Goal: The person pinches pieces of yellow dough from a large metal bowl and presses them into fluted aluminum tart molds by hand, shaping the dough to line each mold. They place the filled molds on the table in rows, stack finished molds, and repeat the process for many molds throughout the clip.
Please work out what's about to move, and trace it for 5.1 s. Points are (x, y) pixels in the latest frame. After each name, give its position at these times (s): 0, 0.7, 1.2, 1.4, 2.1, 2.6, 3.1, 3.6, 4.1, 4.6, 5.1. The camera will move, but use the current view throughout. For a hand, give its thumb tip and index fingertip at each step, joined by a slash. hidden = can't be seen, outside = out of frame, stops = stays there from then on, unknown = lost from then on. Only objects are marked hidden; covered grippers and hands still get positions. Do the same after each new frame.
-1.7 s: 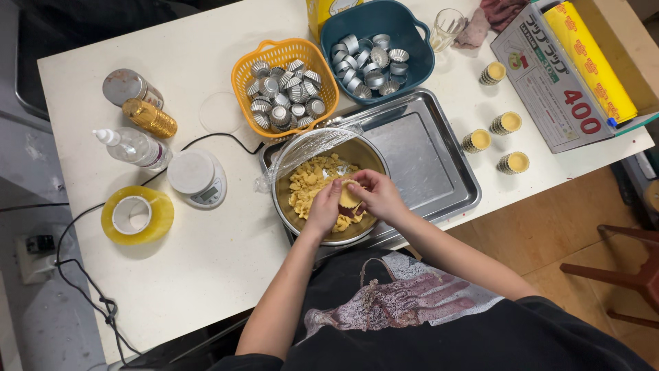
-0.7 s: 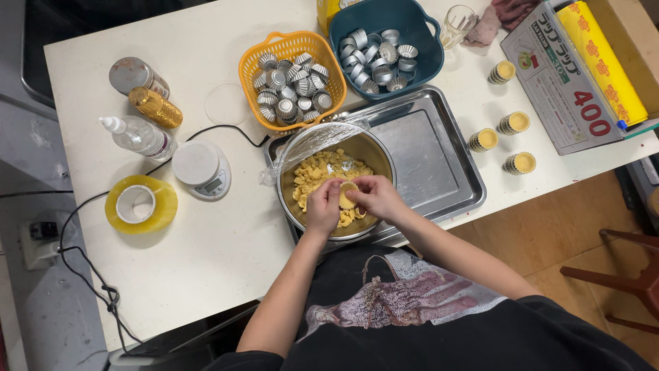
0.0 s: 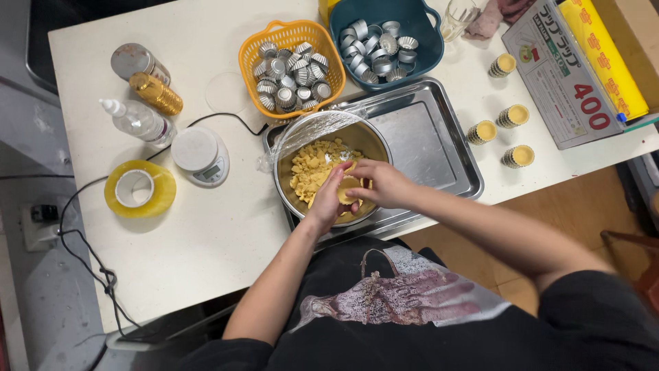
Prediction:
dough-lined fluted tart mold: (349, 191) (350, 191) (353, 194) (351, 195) (366, 194) (380, 173) (381, 167) (369, 175) (364, 184) (349, 189) (339, 200)
left hand: (339, 170)/(355, 164) (335, 172)/(347, 162) (345, 170)/(348, 152) (342, 168)/(342, 149) (354, 171)/(345, 151) (364, 157)/(346, 136) (365, 151)/(343, 134) (347, 163)/(340, 143) (329, 167)/(346, 147) (315, 170)/(338, 150) (334, 180)/(327, 151)
right hand: (350, 195)/(348, 178) (348, 184)/(348, 178) (347, 178)/(349, 175) (346, 183)/(345, 178) (362, 183)/(359, 176) (377, 164)/(372, 158) (374, 159)/(370, 153) (365, 168)/(360, 162) (362, 185)/(345, 165) (351, 183)/(344, 173) (334, 191)/(331, 184)

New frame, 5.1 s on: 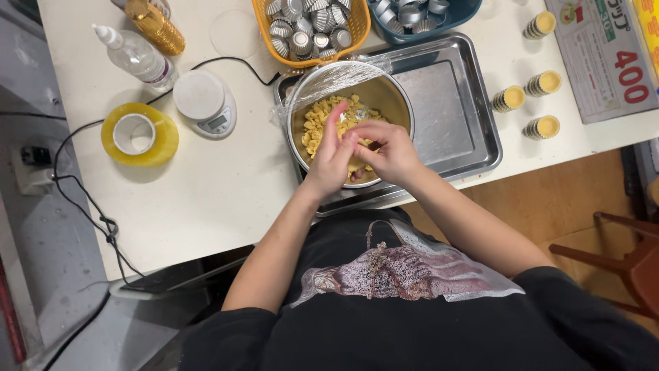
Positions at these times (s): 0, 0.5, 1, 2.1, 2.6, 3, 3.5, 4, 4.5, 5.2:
left hand: (353, 136)/(346, 104) (346, 128)/(344, 100) (332, 124)/(350, 109) (322, 122)/(352, 114) (325, 122)/(357, 116) (323, 122)/(356, 119) (319, 125)/(346, 114) (355, 139)/(343, 150) (347, 139)/(347, 139) (348, 142)/(342, 144)

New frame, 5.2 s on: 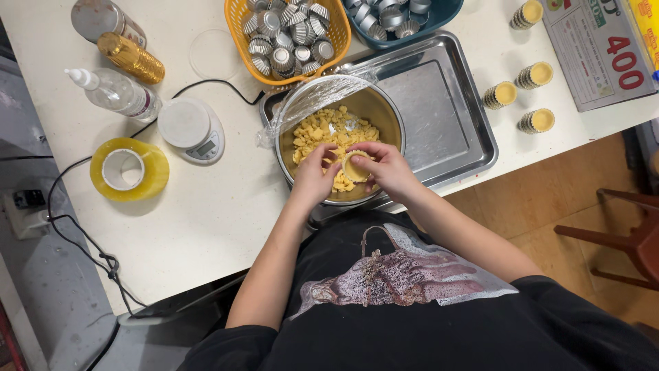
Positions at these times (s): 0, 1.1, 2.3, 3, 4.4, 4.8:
dough-lined fluted tart mold: (357, 166) (354, 156) (367, 155) (367, 150) (357, 145) (363, 154)
left hand: (340, 157)/(334, 159) (352, 157)/(350, 141) (349, 137)/(351, 150) (351, 140)/(348, 150) (359, 143)/(347, 151) (359, 144)/(351, 153)
right hand: (355, 159)/(349, 152) (354, 152)/(352, 146) (364, 149)/(355, 150) (363, 144)/(356, 144) (354, 147)/(350, 143) (355, 151)/(350, 152)

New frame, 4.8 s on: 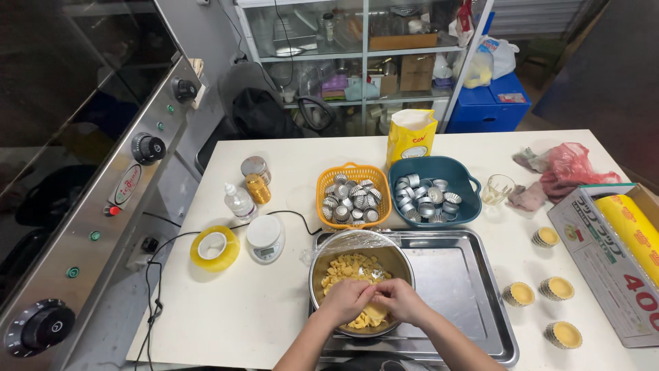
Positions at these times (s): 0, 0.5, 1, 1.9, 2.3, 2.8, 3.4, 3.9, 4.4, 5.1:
dough-lined fluted tart mold: (377, 303) (379, 300) (380, 283) (370, 299) (365, 303) (366, 306) (349, 306) (347, 304) (371, 320) (476, 319)
left hand: (373, 291)/(367, 298) (365, 291)/(364, 287) (362, 274)/(363, 261) (362, 276)/(369, 262) (360, 278)/(369, 262) (361, 281)/(369, 261) (342, 280)/(356, 262) (346, 279)/(359, 263) (370, 289)/(389, 285) (463, 287)/(477, 294)
right hand: (372, 298)/(368, 298) (371, 293)/(369, 293) (373, 282)/(371, 274) (367, 289)/(366, 281) (364, 292)/(362, 286) (366, 292)/(365, 287) (350, 295)/(349, 292) (348, 293)/(349, 288) (376, 310)/(375, 307) (472, 331)/(479, 296)

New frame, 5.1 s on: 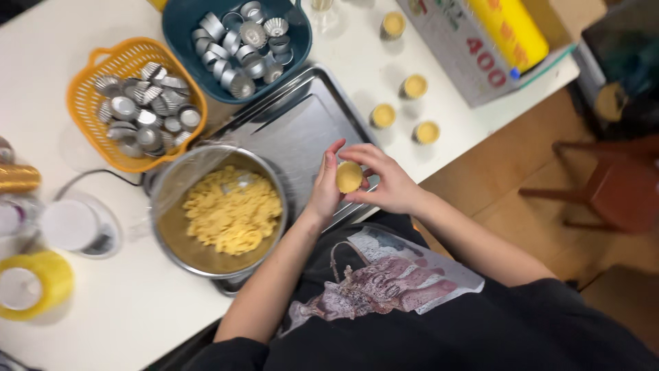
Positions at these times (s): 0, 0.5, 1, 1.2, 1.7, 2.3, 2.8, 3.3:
dough-lined fluted tart mold: (349, 176) (404, 26) (393, 29) (391, 27) (392, 23) (386, 28) (423, 83) (413, 84)
stack of dough-lined tart molds: (392, 26) (392, 26) (392, 26) (392, 26) (392, 26) (384, 31) (417, 86) (411, 87)
left hand: (325, 151)/(345, 140) (339, 142)/(347, 135) (318, 169)/(334, 162) (316, 166)/(332, 160) (307, 166)/(326, 161) (324, 160)/(335, 156) (387, 134)/(383, 105) (386, 133)/(386, 105)
right hand: (348, 194)/(342, 154) (398, 43)/(402, 7) (386, 40)/(391, 7) (385, 41)/(389, 8) (382, 39)/(393, 5) (381, 47)/(375, 9) (418, 102)/(412, 69) (417, 105)/(409, 66)

